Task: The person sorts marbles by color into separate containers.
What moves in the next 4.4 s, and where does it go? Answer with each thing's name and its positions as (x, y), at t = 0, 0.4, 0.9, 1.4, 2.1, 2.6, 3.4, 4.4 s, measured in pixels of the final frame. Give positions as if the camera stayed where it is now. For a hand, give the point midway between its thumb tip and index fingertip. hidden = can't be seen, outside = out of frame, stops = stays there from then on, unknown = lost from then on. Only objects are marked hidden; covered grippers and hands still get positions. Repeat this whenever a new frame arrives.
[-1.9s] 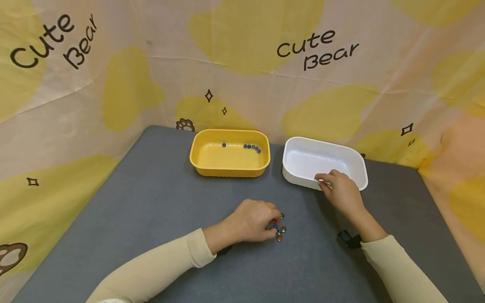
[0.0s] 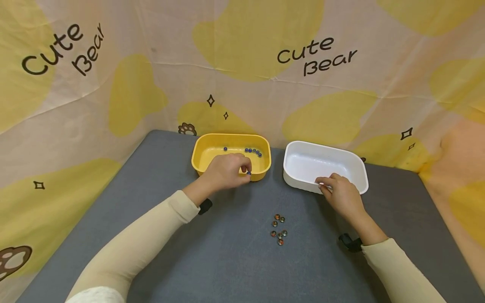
blue glass marble: (249, 173) (246, 163) hidden hidden hidden (241, 151) stops
left hand: (245, 175) (243, 165) (241, 160) (238, 159) (236, 158) (231, 155) (230, 162) (231, 173)
right hand: (315, 185) (315, 185) (316, 184) (316, 184) (316, 184) (315, 185) (316, 186) (294, 213)

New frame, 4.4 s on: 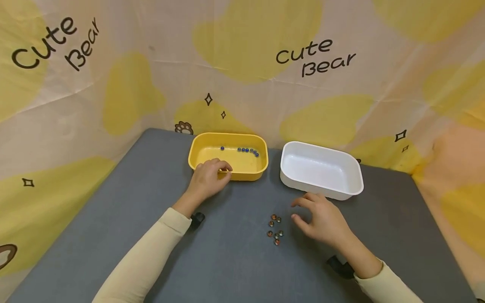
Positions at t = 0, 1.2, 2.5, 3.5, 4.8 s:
amber glass marble: (280, 233) (281, 235) (290, 214) (310, 174) (306, 170)
right hand: (290, 213) (279, 234) (289, 214) (311, 175) (308, 169)

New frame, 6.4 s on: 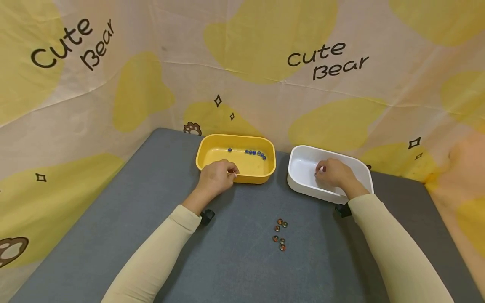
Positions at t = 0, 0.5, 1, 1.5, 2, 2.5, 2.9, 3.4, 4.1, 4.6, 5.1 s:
amber glass marble: (285, 225) (285, 225) (285, 225) (285, 225) (285, 225) (285, 225) (285, 225) (285, 224) (285, 223) (289, 218) (294, 210)
right hand: (315, 174) (317, 171) (319, 177) (318, 191) (302, 207) (291, 218) (285, 222) (285, 224) (283, 225) (286, 220) (292, 210)

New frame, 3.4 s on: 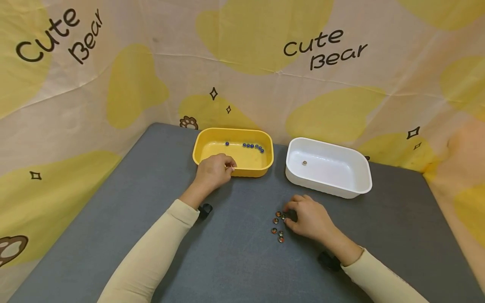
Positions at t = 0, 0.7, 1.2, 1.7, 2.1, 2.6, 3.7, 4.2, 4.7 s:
amber glass marble: (283, 217) (283, 216) (287, 212) (291, 204) (296, 194) (306, 179) (319, 167) (316, 169) (314, 170)
right hand: (283, 217) (282, 218) (285, 213) (290, 203) (296, 194) (306, 179) (319, 167) (317, 169) (314, 170)

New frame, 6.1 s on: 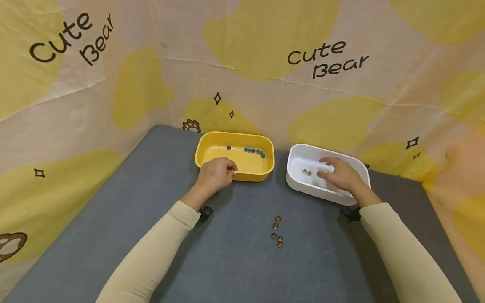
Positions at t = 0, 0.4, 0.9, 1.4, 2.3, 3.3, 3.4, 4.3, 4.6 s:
right hand: (316, 167) (316, 169) (313, 179) (306, 191) (285, 215) (277, 220) (277, 219) (278, 219) (280, 215)

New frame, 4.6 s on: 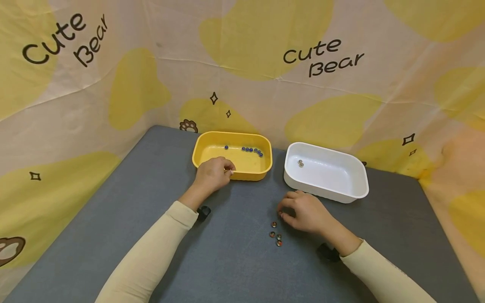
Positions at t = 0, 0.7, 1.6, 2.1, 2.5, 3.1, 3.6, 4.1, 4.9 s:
orange-red glass marble: (280, 213) (290, 197) (305, 170) (309, 163) (313, 165) (312, 169) (311, 171) (312, 172) (302, 171)
right hand: (278, 214) (288, 198) (304, 171) (308, 164) (312, 166) (311, 170) (310, 171) (310, 171) (311, 165)

